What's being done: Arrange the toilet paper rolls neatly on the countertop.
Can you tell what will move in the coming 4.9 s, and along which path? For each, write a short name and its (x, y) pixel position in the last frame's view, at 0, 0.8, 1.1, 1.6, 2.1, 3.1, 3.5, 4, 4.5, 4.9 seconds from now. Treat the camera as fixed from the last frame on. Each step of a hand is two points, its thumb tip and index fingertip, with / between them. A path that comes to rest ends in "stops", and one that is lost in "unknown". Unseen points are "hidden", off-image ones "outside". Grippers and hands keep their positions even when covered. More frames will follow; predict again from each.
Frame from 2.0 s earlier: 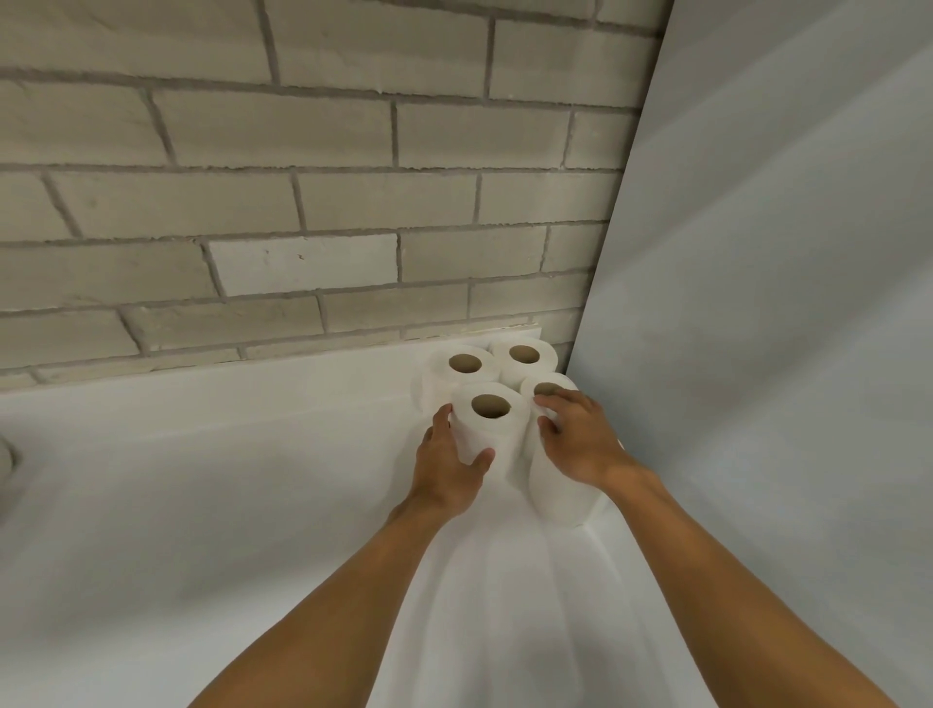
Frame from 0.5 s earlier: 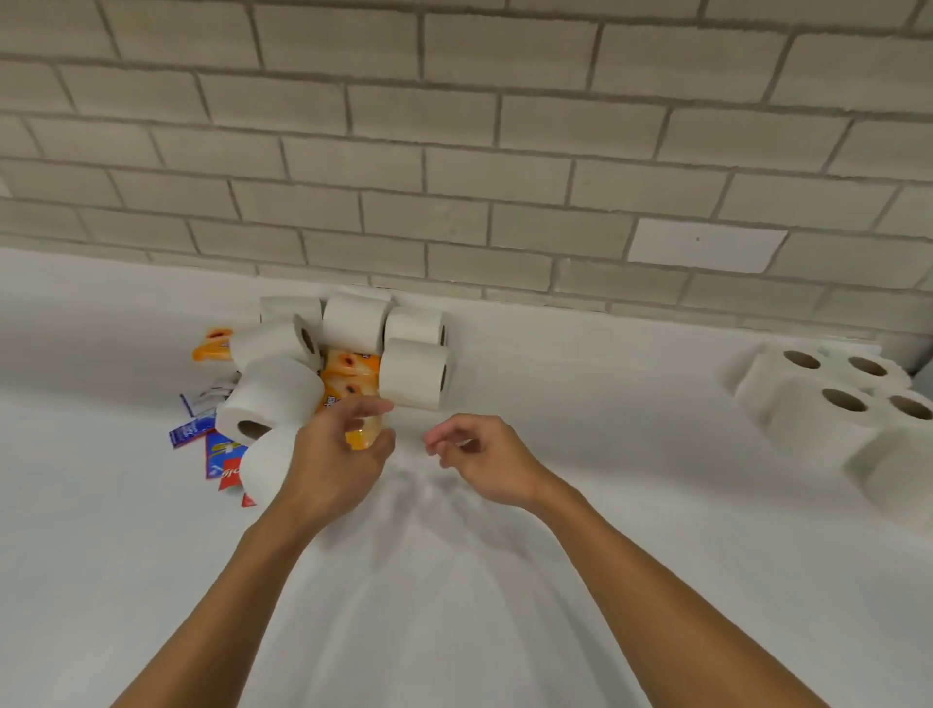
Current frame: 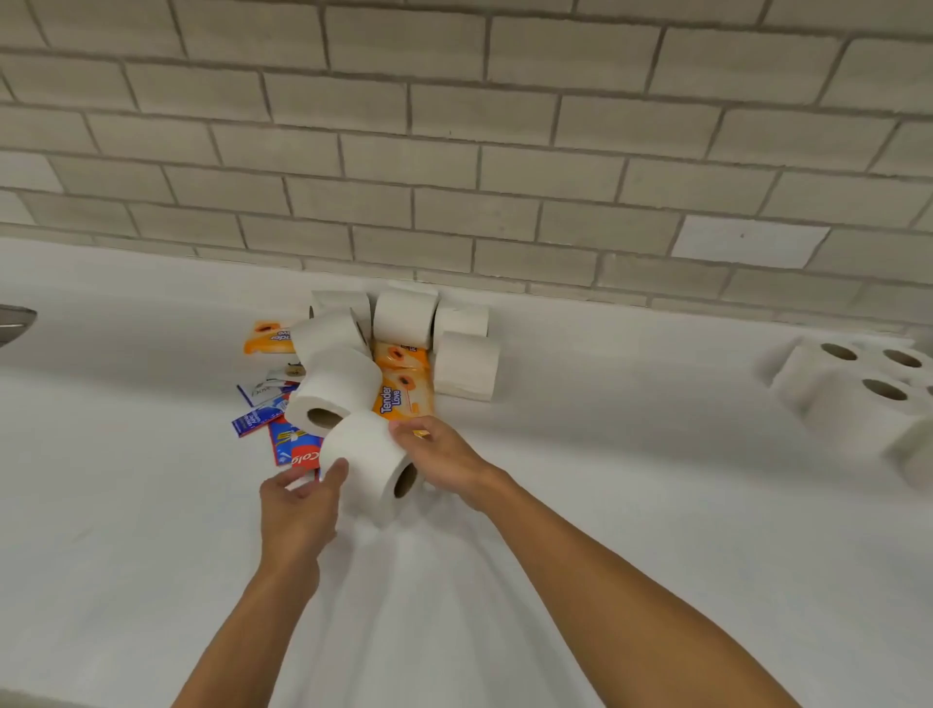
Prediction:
white toilet paper roll: (370, 460) (402, 466) (477, 452) (615, 475) (696, 469) (850, 464) (875, 466) (883, 468) (889, 469) (881, 470)
left hand: (341, 456)/(303, 464) (409, 471)/(362, 439) (484, 489)/(445, 418) (622, 514)/(590, 438) (688, 498)/(666, 443) (859, 488)/(827, 442) (906, 492)/(852, 434) outside/(866, 435) outside/(874, 440) outside/(870, 441)
right hand: (387, 416)/(396, 422) (400, 432)/(434, 430) (479, 460)/(501, 411) (613, 498)/(642, 440) (695, 491)/(728, 441) (893, 482)/(910, 443) outside outside stops

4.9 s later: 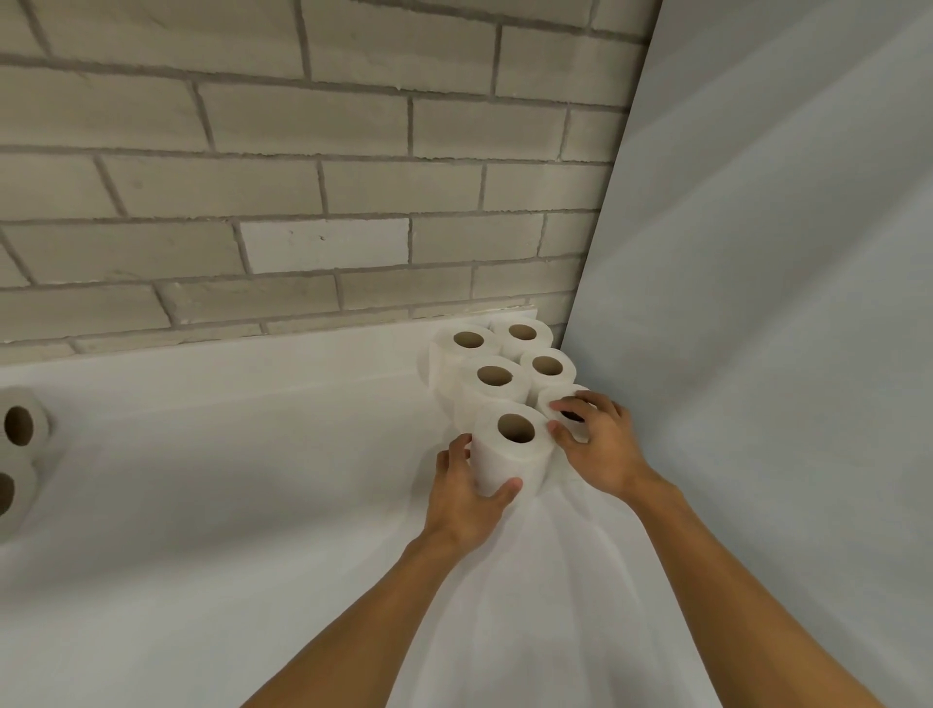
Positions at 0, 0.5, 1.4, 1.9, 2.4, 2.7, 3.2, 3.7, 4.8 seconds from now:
white toilet paper roll: (13, 493) (13, 493) (13, 494) (43, 492) (51, 496) (55, 481) (164, 412) (341, 372) (517, 305)
left hand: (528, 479)/(478, 435) (424, 477)/(420, 454) outside outside outside outside (78, 456)/(58, 394) (283, 372)/(287, 355) (517, 320)/(496, 279)
right hand: (551, 423)/(553, 404) (487, 401)/(472, 391) outside/(33, 449) outside outside outside (85, 429)/(153, 371) (322, 355)/(348, 337) (528, 301)/(543, 275)

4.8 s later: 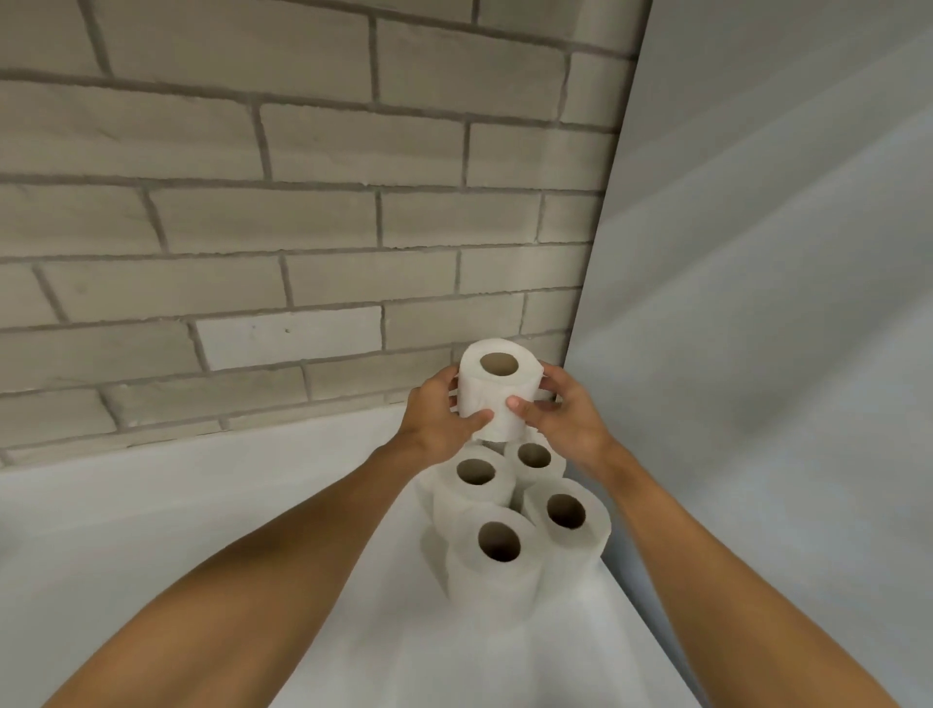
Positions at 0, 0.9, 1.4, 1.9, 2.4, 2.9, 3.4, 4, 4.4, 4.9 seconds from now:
white toilet paper roll: (499, 387) (515, 390) (516, 391) (525, 386) stops
white toilet paper roll: outside outside outside outside outside outside outside outside outside (122, 503)
left hand: (496, 414)/(473, 367) (511, 412)/(488, 368) (498, 421)/(474, 365) (358, 444)/(346, 391) (30, 572)/(21, 485) outside outside outside outside (69, 539)/(60, 479)
right hand: (506, 396)/(522, 364) (525, 397)/(540, 370) (544, 376)/(557, 357) (397, 414)/(390, 392) (87, 522)/(72, 491) outside outside outside outside (38, 526)/(118, 459)

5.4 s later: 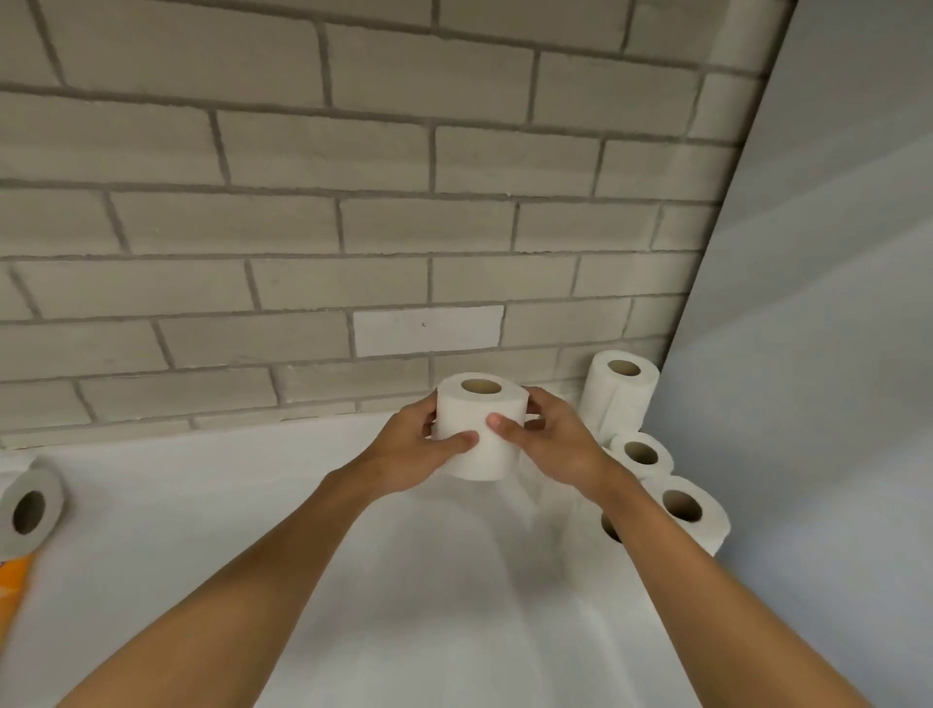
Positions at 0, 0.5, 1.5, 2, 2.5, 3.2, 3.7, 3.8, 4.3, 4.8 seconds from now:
white toilet paper roll: (480, 423) (544, 388) (558, 395) stops
white toilet paper roll: (26, 511) (26, 511) (26, 511) (26, 511) (26, 511) (42, 500) (67, 501) (81, 500) (120, 485) (227, 479)
left hand: (477, 434)/(471, 395) (553, 406)/(534, 362) (568, 413)/(543, 369) (522, 412)/(504, 381) (305, 481)/(307, 449) outside outside outside outside (90, 546)/(102, 477)
right hand: (488, 414)/(501, 392) (550, 398)/(568, 368) (575, 400)/(590, 375) (553, 397)/(553, 387) (353, 479)/(339, 475) (3, 560)/(7, 547) outside/(28, 503) outside/(16, 509) (33, 520)/(78, 495) (140, 514)/(162, 485)

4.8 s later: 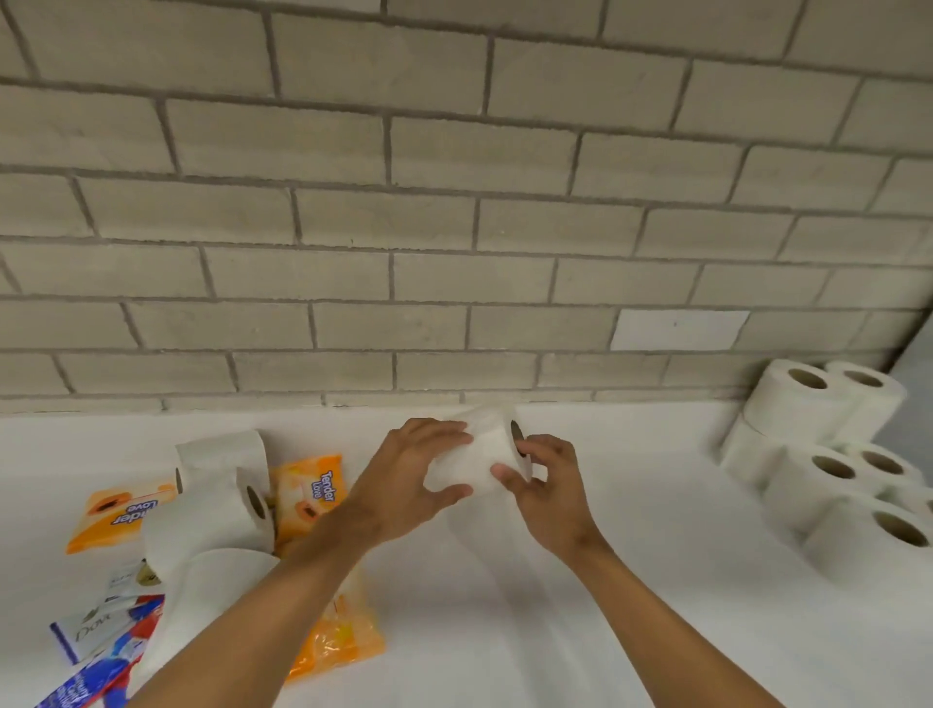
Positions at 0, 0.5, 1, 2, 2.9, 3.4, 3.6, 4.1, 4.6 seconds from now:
white toilet paper roll: (478, 451) (655, 455) (802, 436) outside (916, 443) (903, 443) stops
left hand: (473, 489)/(471, 434) (671, 512)/(619, 426) (831, 477)/(761, 409) outside/(918, 412) outside/(889, 419) (921, 469)/(879, 424) (926, 467)/(880, 425) (900, 456)/(872, 422) (776, 471)/(758, 428)
right hand: (494, 468)/(506, 446) (642, 460)/(657, 430) (831, 441)/(874, 404) outside outside outside outside outside (822, 442)/(811, 422)

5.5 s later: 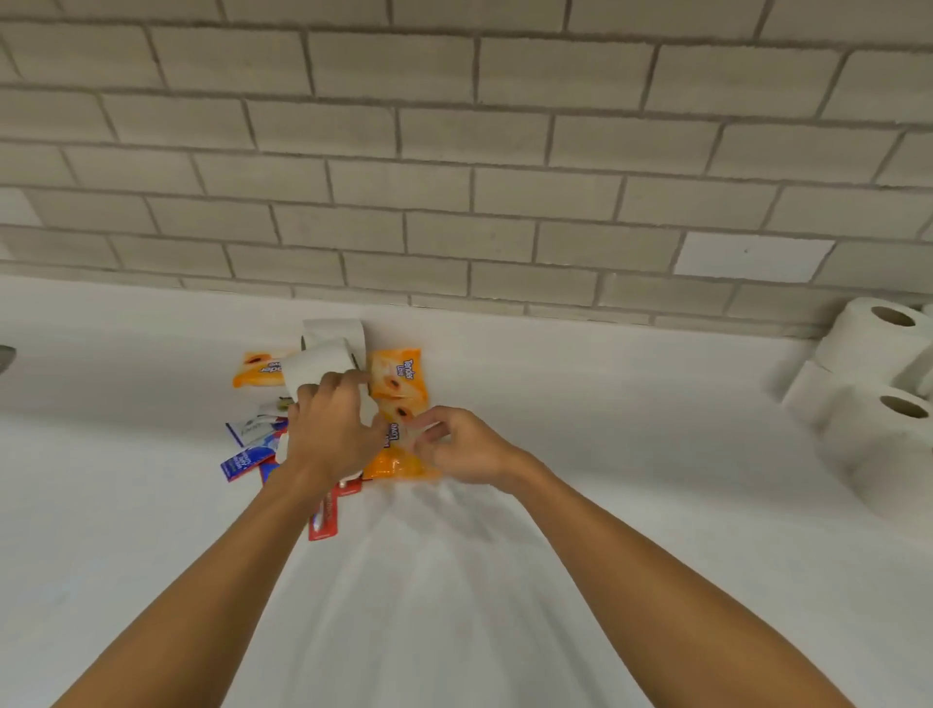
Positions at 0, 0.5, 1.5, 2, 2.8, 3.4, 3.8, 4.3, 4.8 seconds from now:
white toilet paper roll: (324, 435) (334, 426) (439, 406) (602, 407) (896, 379) outside outside stops
left hand: (383, 415)/(363, 376) (347, 414)/(304, 405) (450, 422)/(422, 381) (598, 436)/(574, 396) (887, 400)/(843, 349) outside/(924, 339) outside/(904, 352) outside/(902, 353) outside/(904, 356)
right hand: (411, 442)/(411, 428) (364, 416)/(358, 430) (473, 396)/(450, 404) (614, 421)/(615, 382) (914, 390)/outside outside outside outside outside

